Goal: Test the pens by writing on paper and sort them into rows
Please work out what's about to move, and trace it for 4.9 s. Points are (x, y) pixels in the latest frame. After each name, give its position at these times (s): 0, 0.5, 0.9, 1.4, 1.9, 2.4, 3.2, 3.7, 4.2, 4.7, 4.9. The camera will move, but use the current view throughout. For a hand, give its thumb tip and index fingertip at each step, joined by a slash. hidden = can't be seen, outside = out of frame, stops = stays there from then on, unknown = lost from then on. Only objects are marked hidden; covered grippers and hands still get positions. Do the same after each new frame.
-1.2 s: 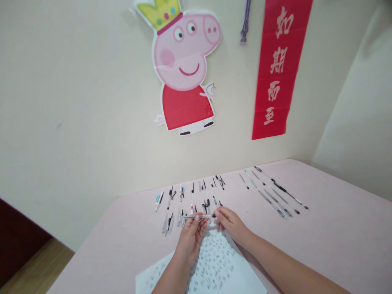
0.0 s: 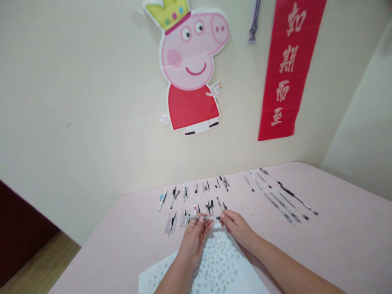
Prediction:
clear pen with black end: (203, 217) (203, 218) (202, 218) (203, 218) (203, 218) (203, 218) (205, 221) (218, 245) (226, 224) (217, 265) (217, 269)
left hand: (204, 216)/(205, 215) (206, 217)/(206, 215) (206, 216)/(206, 215) (206, 216)/(206, 215) (206, 217)/(206, 215) (206, 217)/(207, 216) (205, 216)/(209, 221) (221, 229)/(221, 239) (196, 263)/(202, 257) (200, 291)/(208, 273) (199, 289)/(208, 272)
right hand: (220, 214)/(222, 225) (219, 214)/(224, 227) (219, 217)/(222, 225) (219, 216)/(223, 226) (220, 216)/(224, 227) (218, 217)/(224, 228) (219, 218)/(217, 224) (220, 231)/(208, 220) (212, 230)/(212, 242) (211, 289)/(207, 292) (211, 291)/outside

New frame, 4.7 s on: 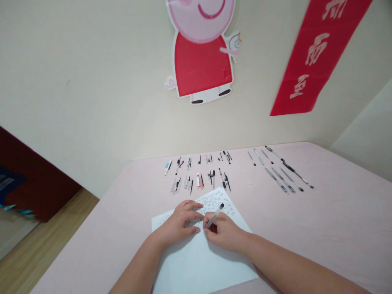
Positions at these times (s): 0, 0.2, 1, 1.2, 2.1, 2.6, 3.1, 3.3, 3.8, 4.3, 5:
clear pen with black end: (214, 216) (214, 219) (214, 221) (215, 218) (215, 221) (216, 221) (216, 221) (216, 222) (221, 211) (232, 215) (250, 185)
left hand: (200, 231)/(206, 221) (198, 230)/(206, 220) (198, 230)/(206, 220) (198, 229)/(207, 219) (199, 230)/(206, 220) (199, 230)/(206, 220) (199, 230)/(205, 220) (199, 230)/(205, 220) (199, 230)/(205, 219) (199, 229)/(205, 219) (196, 216)/(202, 215)
right hand: (209, 231)/(205, 232) (208, 232)/(204, 235) (209, 232)/(205, 236) (210, 231)/(206, 234) (213, 233)/(208, 235) (213, 234)/(208, 237) (213, 233)/(208, 236) (214, 234)/(208, 237) (213, 222)/(210, 224) (216, 204)/(209, 203) (249, 180)/(250, 172)

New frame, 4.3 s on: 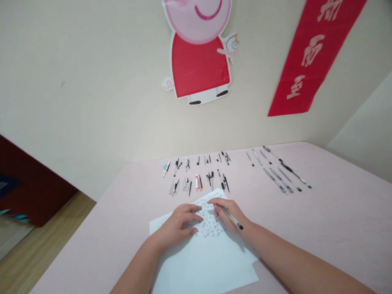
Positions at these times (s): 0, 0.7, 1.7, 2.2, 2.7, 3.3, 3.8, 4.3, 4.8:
clear pen with black end: (231, 216) (249, 185) (221, 224) (229, 215) (223, 211) (218, 211) (215, 211) (213, 210) (205, 204)
clear pen cap: hidden (251, 178) (204, 212) (196, 213) (193, 215) (195, 219) (193, 218) (192, 217) (188, 206)
left hand: (198, 232)/(204, 222) (195, 219)/(201, 218) (201, 219)/(203, 212) (200, 214)/(201, 213) (199, 216)/(201, 216) (202, 219)/(205, 219) (201, 218)/(204, 216) (200, 216)/(203, 215) (191, 207)/(193, 206)
right hand: (214, 206)/(208, 205) (248, 180)/(249, 172) (211, 219)/(207, 209) (213, 207)/(207, 203) (210, 214)/(210, 214) (211, 215)/(206, 216) (207, 213)/(206, 213) (209, 212)/(208, 212) (217, 205)/(213, 204)

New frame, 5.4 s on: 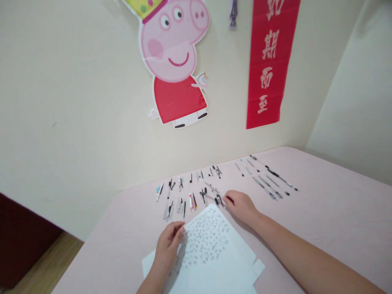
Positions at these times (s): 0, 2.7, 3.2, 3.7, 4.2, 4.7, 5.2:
clear pen with black end: (217, 193) (234, 170) stops
clear pen cap: (208, 185) (231, 166) stops
pen barrel with black grip: (216, 171) (215, 169) (218, 177) (222, 187) (224, 187) (224, 186) (217, 189)
black ink refill: (219, 170) (217, 168) (221, 174) (226, 183) stops
right hand: (225, 198)/(227, 203) (216, 174)/(213, 169) (223, 182)/(217, 176) (228, 194)/(222, 187) (227, 193)/(223, 188) (225, 192)/(225, 189) (221, 192)/(220, 195)

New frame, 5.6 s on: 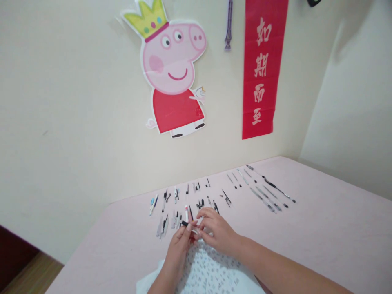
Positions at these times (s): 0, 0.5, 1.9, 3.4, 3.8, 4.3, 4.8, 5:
pen barrel with black grip: (192, 229) (183, 235) (190, 229) stops
black ink refill: (227, 197) (227, 197) (216, 203) (195, 221) stops
left hand: (192, 225)/(198, 225) (181, 221)/(188, 225) (193, 229)/(196, 227) stops
right hand: (201, 233)/(200, 234) (232, 200)/(230, 198) (206, 210)/(207, 210) (219, 205)/(212, 200) (220, 203)/(217, 199) (223, 202)/(217, 200) (219, 204)/(215, 206) (218, 205)/(216, 207)

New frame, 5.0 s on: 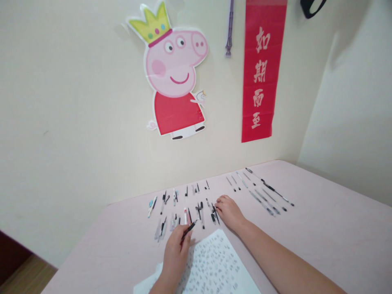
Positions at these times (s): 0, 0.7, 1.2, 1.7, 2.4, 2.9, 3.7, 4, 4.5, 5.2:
small silver pen tip cone: hidden hidden hidden hidden (202, 218) (202, 221) (201, 224) stops
right hand: (217, 207)/(215, 209) (219, 207)/(217, 207) (219, 207)/(217, 209) (218, 205)/(215, 208) (204, 220)/(200, 219) (205, 223)/(202, 223) (204, 226)/(201, 226) (204, 225)/(201, 225) (204, 226)/(200, 227) (202, 224)/(205, 230)

